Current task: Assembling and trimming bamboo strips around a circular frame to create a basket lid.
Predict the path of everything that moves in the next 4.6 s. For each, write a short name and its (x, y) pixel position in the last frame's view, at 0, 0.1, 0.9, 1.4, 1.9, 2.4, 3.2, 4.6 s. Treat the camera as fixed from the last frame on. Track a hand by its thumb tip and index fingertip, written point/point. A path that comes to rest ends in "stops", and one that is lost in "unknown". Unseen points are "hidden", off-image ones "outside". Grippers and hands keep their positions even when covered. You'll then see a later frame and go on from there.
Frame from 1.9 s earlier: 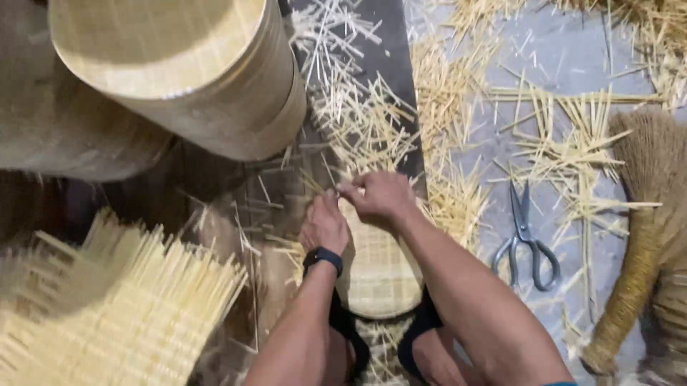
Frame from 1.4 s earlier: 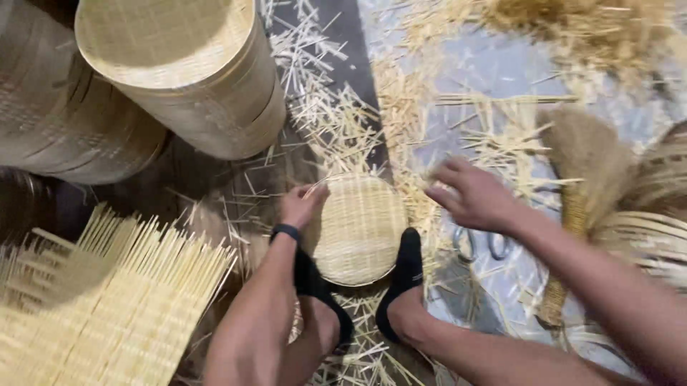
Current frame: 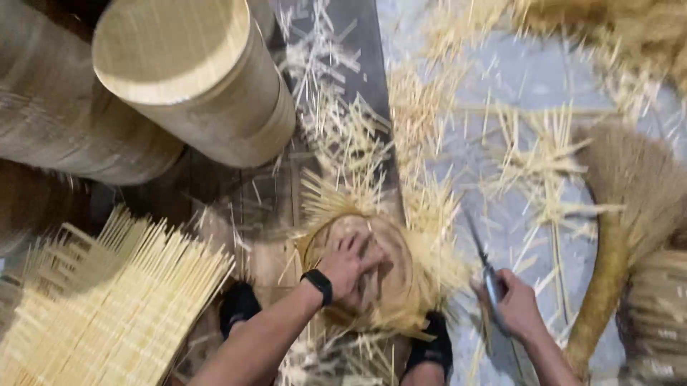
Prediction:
metal scissors: (486, 268) (476, 260) (425, 239) (431, 242) (435, 242) (422, 238) (437, 245) (428, 236)
round woven bamboo lid: (360, 263) (355, 263) (363, 267) (361, 272) (360, 274) (363, 277) (363, 271) (363, 270)
round wooden mold with handle: (363, 263) (358, 260) (366, 264) (364, 272) (360, 272) (364, 278) (361, 268) (364, 268)
left hand: (369, 300)/(387, 250) (363, 296)/(381, 250) (360, 280)/(357, 235) (354, 290)/(373, 245) (393, 292)/(345, 241) (378, 309)/(364, 242) (372, 298)/(350, 244) (382, 315)/(383, 258)
right hand: (478, 281)/(492, 283) (470, 280)/(488, 274) (440, 254)/(454, 242) (449, 256)/(459, 249) (442, 253)/(451, 234) (435, 254)/(445, 238) (452, 258)/(456, 248) (441, 259)/(445, 232)

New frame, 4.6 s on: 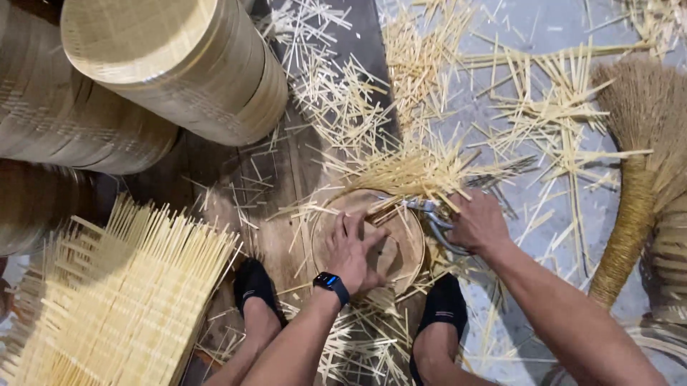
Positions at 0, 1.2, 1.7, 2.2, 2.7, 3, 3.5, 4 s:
metal scissors: (427, 207) (428, 215) (432, 218) (513, 197) (505, 206) stops
round woven bamboo lid: (367, 247) (368, 249) (371, 249) (376, 252) (387, 256) (383, 258) (380, 260) (377, 245)
round wooden mold with handle: (368, 244) (368, 247) (371, 247) (377, 254) (387, 261) (381, 260) (380, 259) (378, 240)
trimmed woven bamboo fringe: (419, 177) (419, 177) (419, 177) (539, 219) (449, 189) (555, 137) (608, 157) (608, 157)
left hand: (389, 290)/(387, 234) (392, 271)/(360, 216) (383, 286)/(378, 220) (369, 204)/(360, 191) (393, 202)/(384, 202) (352, 202)/(350, 200) (328, 249)/(324, 251) (334, 264)/(343, 267)
right hand: (450, 232)/(453, 203) (445, 230)/(447, 213) (460, 228)/(458, 216) (493, 242)/(505, 230) (435, 250)/(441, 248) (484, 183)/(491, 156) (435, 262)/(435, 263) (425, 273)/(421, 279)

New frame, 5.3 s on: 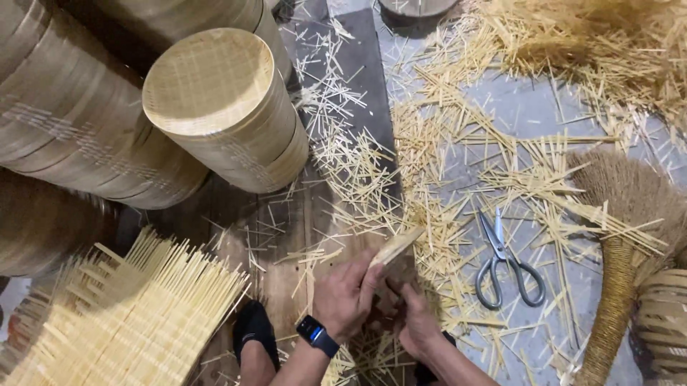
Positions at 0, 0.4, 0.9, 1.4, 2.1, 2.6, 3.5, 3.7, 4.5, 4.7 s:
round woven bamboo lid: (393, 249) (312, 246) (356, 285) (366, 264) (173, 73) (194, 98) stops
round wooden mold with handle: (386, 295) (403, 286) (416, 291) (392, 286) (359, 280) stops
square woven bamboo mat: (134, 327) (134, 327) (134, 327) (134, 327) (134, 327) (134, 327) (297, 257) (270, 243) hidden hidden
left hand: (372, 262)/(369, 243) (261, 224)/(273, 237) (305, 239)/(304, 241) (403, 323)/(403, 295) (207, 123)/(218, 115) (221, 175)/(196, 137) (219, 314)/(234, 290) (206, 361)/(222, 334) unknown
right hand: (407, 280)/(385, 275) (424, 303)/(412, 295) (424, 318)/(420, 307) (421, 328)/(422, 319) (424, 329)/(425, 322) (423, 330)/(425, 325) (422, 317)/(421, 313) (425, 316)/(423, 311) (428, 308)/(424, 306) (450, 298)/(438, 298)

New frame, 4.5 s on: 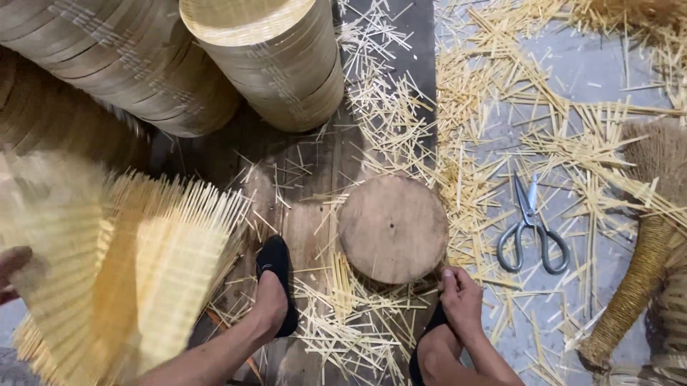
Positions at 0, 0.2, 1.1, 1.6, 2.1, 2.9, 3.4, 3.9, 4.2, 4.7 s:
thin bamboo hoop: hidden hidden hidden hidden outside outside outside (480, 366) (417, 216) (411, 221)
right hand: (446, 272)/(442, 270) (470, 265)/(457, 264) (509, 243)/(515, 227) (444, 263)/(459, 244) outside outside (479, 292)/(473, 270) (427, 267)/(423, 252) (416, 289)/(429, 285) (504, 212)/(490, 197)

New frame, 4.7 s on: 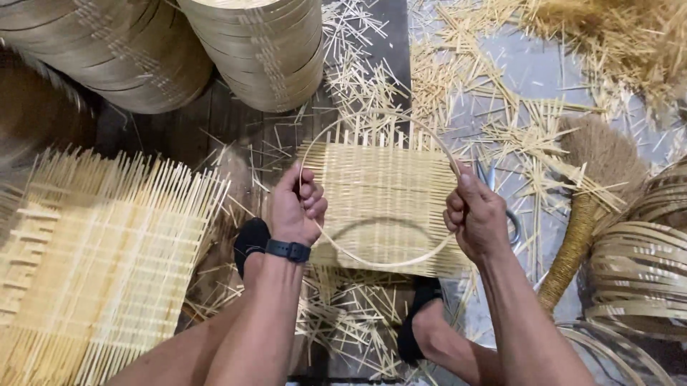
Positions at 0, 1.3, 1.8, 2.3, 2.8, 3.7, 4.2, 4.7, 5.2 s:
metal scissors: (492, 198) (492, 198) (492, 198) (492, 198) (492, 198) (492, 198) (492, 198) (492, 198) (470, 202)
round wooden mold with handle: hidden hidden hidden hidden hidden hidden hidden (397, 192) (367, 195)
square woven bamboo mat: (381, 202) (381, 202) (381, 202) (386, 195) (379, 193) (374, 203) (365, 212) (400, 177) (370, 195)
thin bamboo hoop: (380, 189) (368, 209) (371, 211) (384, 212) (377, 201) (372, 210) (363, 217) hidden hidden
left hand: (296, 166)/(306, 179) (315, 206)/(308, 199) (315, 210)/(310, 203) (374, 161)/(374, 157) (373, 150)/(372, 150) (362, 151)/(355, 156) (336, 163)/(334, 169) (378, 215)/(380, 200) (391, 210)/(346, 179)
right hand: (465, 178)/(451, 165) (422, 203)/(428, 198) (425, 209)/(428, 207) (345, 263)/(352, 221) (387, 154)/(389, 143) (398, 157)/(398, 179) (414, 165)/(415, 170) (473, 228)/(484, 224) (455, 235)/(463, 231)

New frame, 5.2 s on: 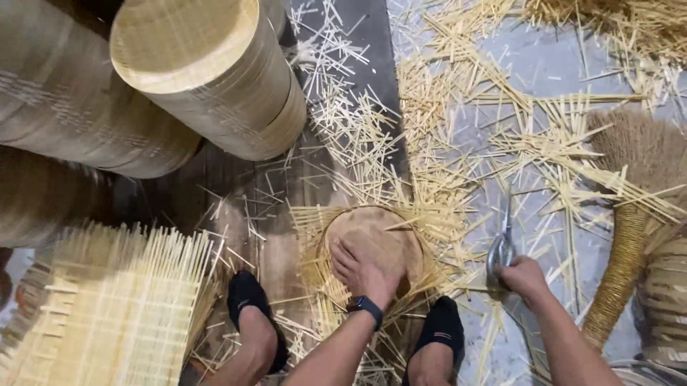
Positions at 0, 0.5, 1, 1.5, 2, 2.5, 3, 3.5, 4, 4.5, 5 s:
metal scissors: (505, 238) (453, 248) (441, 238) (447, 239) (450, 241) (449, 245) (442, 231) (432, 238) (432, 234) (442, 239) (441, 237)
round wooden mold with handle: (372, 249) (376, 258) (386, 269) (384, 267) (380, 265) (376, 263) (372, 264) (378, 270) (372, 268) stops
square woven bamboo mat: (370, 252) (374, 261) (384, 269) (382, 269) (377, 267) (375, 265) (372, 266) (378, 270) (372, 268) stops
left hand: (401, 262)/(347, 234) (391, 293)/(379, 232) (389, 288)/(380, 231) (389, 291)/(389, 238) (404, 277)/(364, 228) (390, 299)/(388, 238) (394, 276)/(343, 243) (399, 286)/(358, 239) (379, 296)/(367, 238) (391, 292)/(379, 240) (392, 301)/(389, 260)
right hand: (496, 273)/(508, 267) (456, 274)/(476, 251) (457, 258)/(471, 241) (461, 259)/(471, 244) (457, 255)/(471, 240) (456, 255)/(464, 239) (461, 261)/(469, 239) (445, 257)/(458, 243) (454, 254)/(467, 243) (461, 255)/(467, 243) (464, 249)/(466, 240)

